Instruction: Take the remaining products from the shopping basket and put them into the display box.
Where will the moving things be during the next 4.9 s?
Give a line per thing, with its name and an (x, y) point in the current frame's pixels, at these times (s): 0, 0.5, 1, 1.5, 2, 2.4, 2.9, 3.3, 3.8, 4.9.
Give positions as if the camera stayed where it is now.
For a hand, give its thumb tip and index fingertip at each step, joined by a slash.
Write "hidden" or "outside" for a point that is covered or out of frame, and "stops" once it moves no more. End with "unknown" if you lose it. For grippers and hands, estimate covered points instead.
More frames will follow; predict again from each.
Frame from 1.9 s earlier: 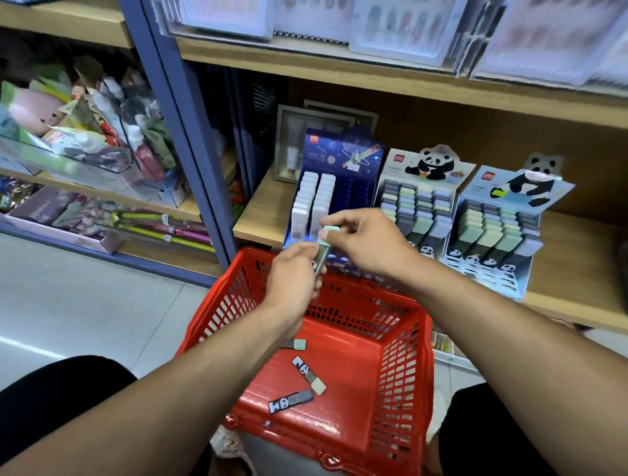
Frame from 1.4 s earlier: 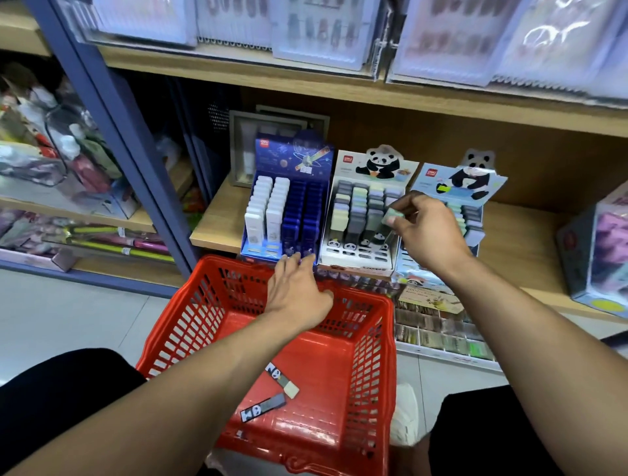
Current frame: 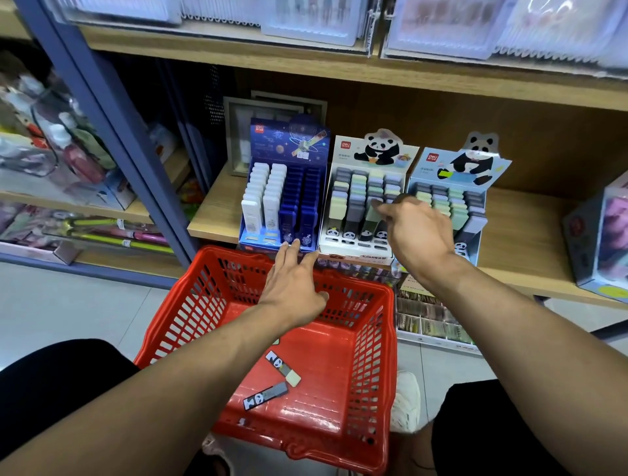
mint green panda eraser: (263, 338) (263, 338) (263, 338) (267, 339) (259, 325) (256, 290) (321, 246) (335, 220) (331, 216) (327, 214)
cream panda eraser: (284, 369) (284, 369) (284, 369) (285, 372) (286, 353) (264, 323) (317, 275) (345, 250) (339, 241) (337, 234)
gray-blue panda eraser: (266, 396) (266, 396) (266, 396) (269, 372) (274, 342) (279, 311) (422, 219) (393, 221) stops
left hand: (329, 291)/(314, 244) (273, 295)/(276, 290) (261, 381)/(253, 370) (253, 346)/(257, 332) (267, 332)/(272, 342) (271, 299)/(277, 308) (330, 269)/(337, 276) (347, 247)/(359, 247) (349, 226)/(352, 231) (340, 226)/(350, 228)
right hand: (400, 216)/(377, 200) (314, 283)/(306, 273) (271, 384)/(265, 372) (287, 371)/(289, 348) (281, 353)/(282, 351) (277, 308)/(299, 325) (404, 231)/(414, 223) (393, 220)/(388, 213) (399, 215)/(399, 210) (404, 204)/(394, 204)

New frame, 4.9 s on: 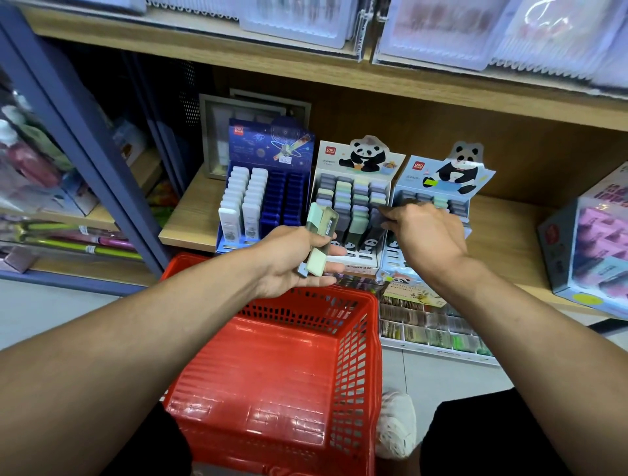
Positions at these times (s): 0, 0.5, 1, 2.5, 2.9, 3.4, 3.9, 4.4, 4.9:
mint green panda eraser: (311, 226) (313, 226) (319, 236) (335, 256) (336, 252) (352, 253) (434, 233) (424, 238) (423, 235)
cream panda eraser: (321, 244) (323, 245) (336, 246) (412, 231) (408, 233) (406, 235) stops
left hand: (325, 238)/(335, 239) (327, 238)/(336, 238) (338, 235)/(346, 242) (346, 248)/(357, 250) (339, 251)/(349, 254) (355, 257)/(368, 257) (321, 289)/(315, 246) (326, 309)/(323, 253) (329, 312)/(325, 250)
right hand: (390, 214)/(380, 213) (384, 220)/(377, 212) (366, 231)/(350, 199) (416, 230)/(413, 222) (422, 221)/(410, 217) (370, 228)/(367, 215) (443, 226)/(438, 220) (433, 230)/(425, 222) (443, 263)/(432, 208)

